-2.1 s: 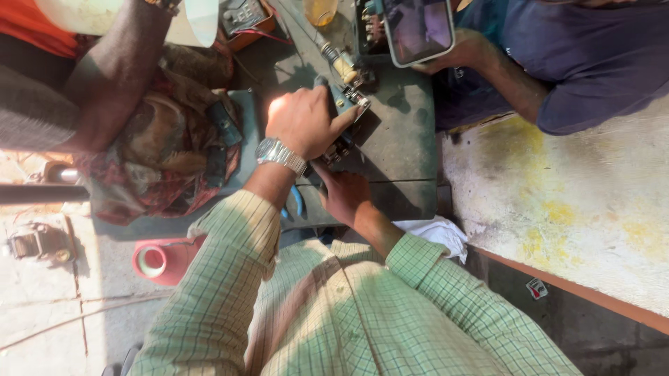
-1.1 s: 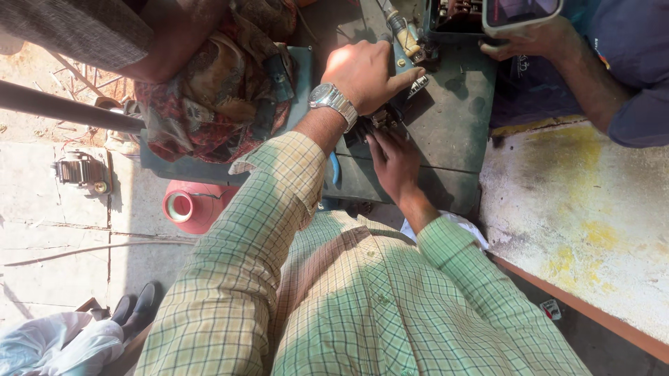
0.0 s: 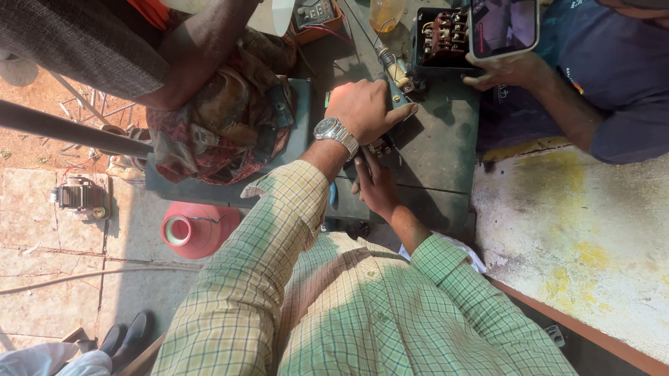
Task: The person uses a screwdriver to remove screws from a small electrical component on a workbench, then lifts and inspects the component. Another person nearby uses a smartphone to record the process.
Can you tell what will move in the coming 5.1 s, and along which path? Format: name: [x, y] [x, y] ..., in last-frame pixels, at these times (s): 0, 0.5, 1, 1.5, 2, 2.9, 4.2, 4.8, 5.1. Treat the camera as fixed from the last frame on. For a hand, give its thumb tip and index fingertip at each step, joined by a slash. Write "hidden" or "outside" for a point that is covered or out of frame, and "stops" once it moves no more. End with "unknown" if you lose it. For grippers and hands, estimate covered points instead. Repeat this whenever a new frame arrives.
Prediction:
black and grey electrical switch assembly: [385, 129] [384, 131] [381, 138] [386, 139] [383, 143] [382, 134] [389, 141] stops
left hand: [416, 109]/[375, 107] [415, 111]/[375, 108] [415, 117]/[381, 116] [416, 119]/[380, 117] [416, 120]/[378, 121] [415, 119]/[380, 113] [422, 124]/[381, 117] stops
right hand: [356, 161]/[356, 141] [355, 162]/[358, 147] [358, 170]/[359, 151] [354, 169]/[360, 149] [355, 172]/[363, 149] [352, 173]/[363, 148] [351, 178]/[365, 151] stops

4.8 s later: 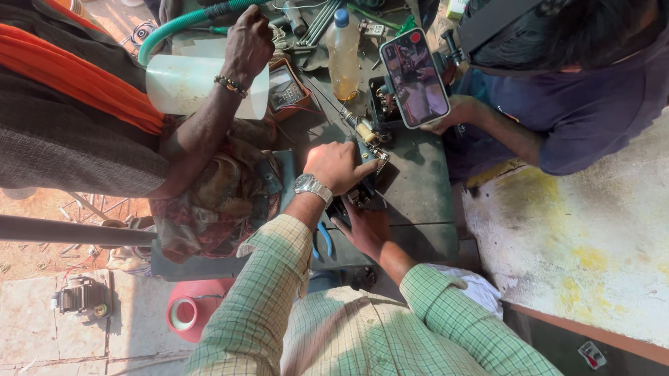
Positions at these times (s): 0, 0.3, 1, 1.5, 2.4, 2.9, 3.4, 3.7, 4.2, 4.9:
thin metal screwdriver: [380, 198] [379, 200] [379, 200] [378, 198] [378, 197] [356, 210] [355, 206] [357, 208] [348, 205] hidden
left hand: [382, 165]/[347, 164] [382, 165]/[346, 165] [380, 163]/[344, 163] [378, 162]/[344, 162] [376, 160]/[343, 158] [369, 152]/[338, 148] stops
right hand: [336, 221]/[344, 190] [336, 222]/[344, 192] [335, 222]/[340, 190] [336, 223]/[342, 191] [338, 220]/[341, 192] [351, 216]/[351, 207] [351, 211]/[349, 203] [351, 208]/[350, 201] [342, 212]/[340, 194] [341, 219]/[339, 189]

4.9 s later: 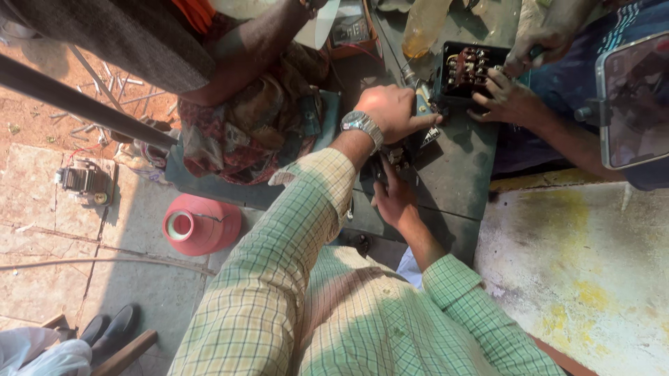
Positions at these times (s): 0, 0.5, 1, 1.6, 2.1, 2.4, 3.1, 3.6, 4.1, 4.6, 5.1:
right hand: [376, 181]/[382, 151] [374, 182]/[381, 150] [376, 184]/[380, 153] [378, 184]/[382, 153] [399, 182]/[398, 178] [411, 190]/[412, 187] [417, 193]/[423, 192] [420, 190]/[416, 186] [416, 186]/[414, 188] [386, 171]/[390, 172] [377, 167]/[375, 177]

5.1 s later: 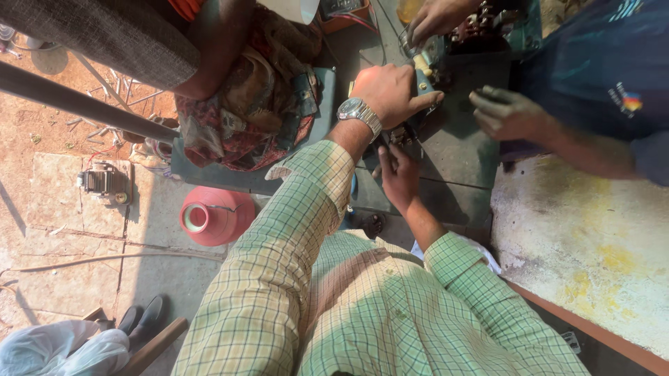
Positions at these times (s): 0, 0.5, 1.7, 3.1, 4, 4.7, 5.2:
black and grey electrical switch assembly: [407, 119] [407, 122] [404, 125] [408, 134] [406, 132] [402, 138] [412, 125]
thin metal screwdriver: [416, 141] [416, 143] hidden [417, 155] stops
left hand: [441, 97]/[401, 92] [443, 102]/[399, 97] [434, 105]/[398, 102] [438, 112]/[397, 105] [437, 112]/[396, 108] [436, 113]/[395, 108] [441, 116]/[401, 108]
right hand: [379, 149]/[378, 160] [380, 149]/[379, 158] [380, 155]/[383, 150] [375, 159]/[374, 155] [369, 163]/[377, 149] [360, 172]/[379, 147] [360, 171]/[379, 152]

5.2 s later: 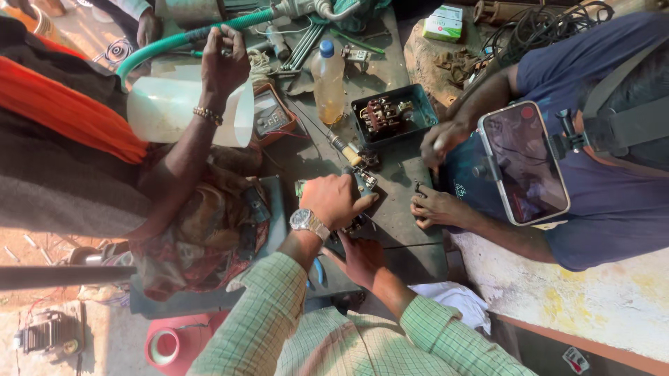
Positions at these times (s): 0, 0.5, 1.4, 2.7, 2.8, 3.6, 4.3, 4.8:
black and grey electrical switch assembly: [355, 210] [346, 203] [341, 197] [364, 202] stops
left hand: [376, 198]/[343, 197] [367, 190]/[339, 189] [363, 178]/[334, 167] [383, 202]/[346, 194] stops
right hand: [327, 254]/[340, 232] [322, 248]/[334, 228] [367, 226]/[371, 224] [344, 232]/[343, 228] [344, 232]/[344, 228] [346, 237]/[348, 230] [351, 236]/[350, 230] [343, 232]/[338, 231]

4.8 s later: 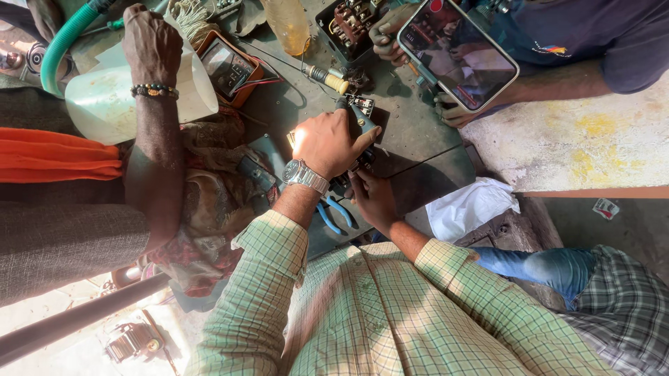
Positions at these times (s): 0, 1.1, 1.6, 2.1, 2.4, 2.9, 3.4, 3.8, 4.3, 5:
black and grey electrical switch assembly: [359, 142] [356, 152] [368, 152] [365, 147] stops
right hand: [348, 176]/[344, 176] [351, 188]/[348, 178] [353, 190]/[348, 173] [348, 187]/[346, 170] stops

